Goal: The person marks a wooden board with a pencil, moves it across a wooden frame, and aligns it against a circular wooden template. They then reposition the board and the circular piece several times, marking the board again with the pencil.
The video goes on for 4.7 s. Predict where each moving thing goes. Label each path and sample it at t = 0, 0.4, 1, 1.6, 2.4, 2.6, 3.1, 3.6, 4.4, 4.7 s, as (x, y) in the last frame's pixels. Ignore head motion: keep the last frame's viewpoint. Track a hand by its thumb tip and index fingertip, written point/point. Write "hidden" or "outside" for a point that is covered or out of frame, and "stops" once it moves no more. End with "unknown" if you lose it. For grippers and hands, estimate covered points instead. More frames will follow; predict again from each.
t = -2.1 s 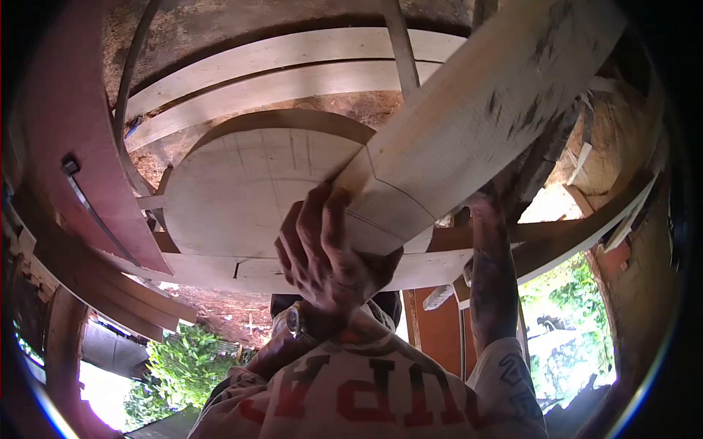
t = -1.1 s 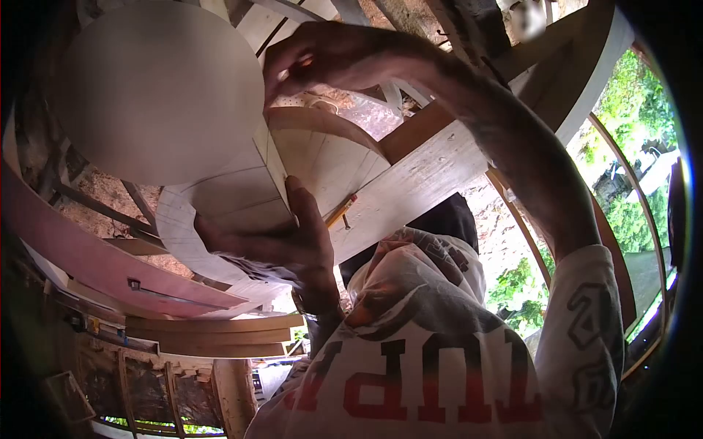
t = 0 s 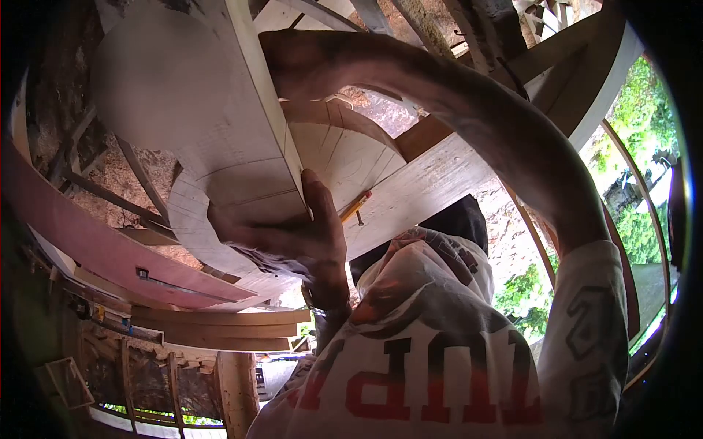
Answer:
long pale wooden board: (209, 99) (205, 75) (211, 83) (224, 79) (228, 54) outside hidden hidden hidden hidden
right hand: (247, 94)/(246, 89) (295, 87)/(281, 94) (252, 92)/(252, 90) (263, 107)/(234, 85) (311, 90)/(291, 93) (355, 61)/(340, 66) unknown

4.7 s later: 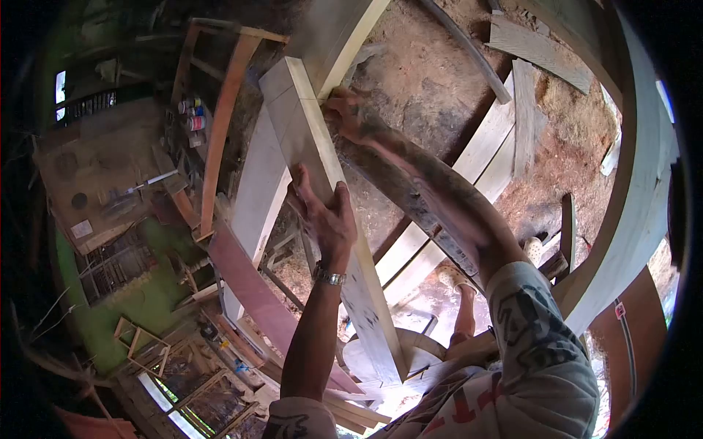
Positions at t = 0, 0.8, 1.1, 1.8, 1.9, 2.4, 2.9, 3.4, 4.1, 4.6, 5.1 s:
yellow pencil: (326, 102) (323, 102) (326, 104) (344, 86) (347, 87) (345, 89) (324, 107) (326, 108) (326, 108) (339, 112) (326, 109)
right hand: (331, 111)/(330, 108) (324, 124)/(321, 118) (328, 106)/(336, 105) (347, 87)/(349, 94) (353, 88)/(353, 95) (352, 87)/(352, 94) (321, 115)/(321, 107) (334, 114)/(327, 108) (336, 128)/(327, 114) (363, 116)/(359, 111) (327, 124)/(321, 115)

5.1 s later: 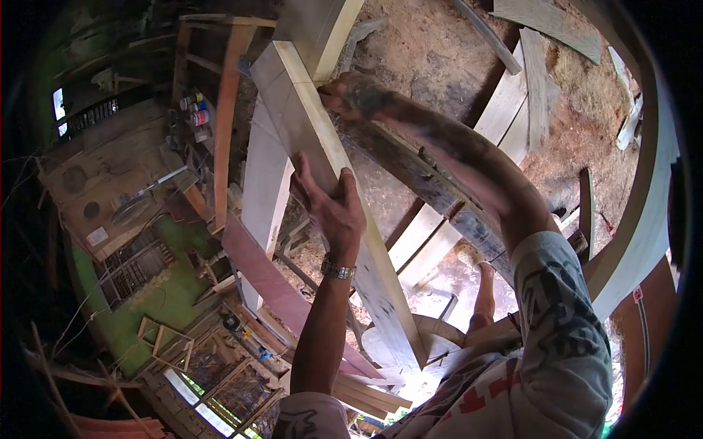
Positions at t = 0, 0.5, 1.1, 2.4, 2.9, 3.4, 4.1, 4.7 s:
yellow pencil: (323, 91) (353, 70) (335, 80) (344, 79) (340, 89) (350, 73) (336, 94) (334, 97)
right hand: (326, 107)/(319, 98) (378, 81)/(371, 77) (358, 81)/(349, 69) (365, 82)/(363, 78) (364, 87)/(361, 84) (377, 74)/(370, 70) (360, 87)/(353, 85) (348, 92)/(345, 90)

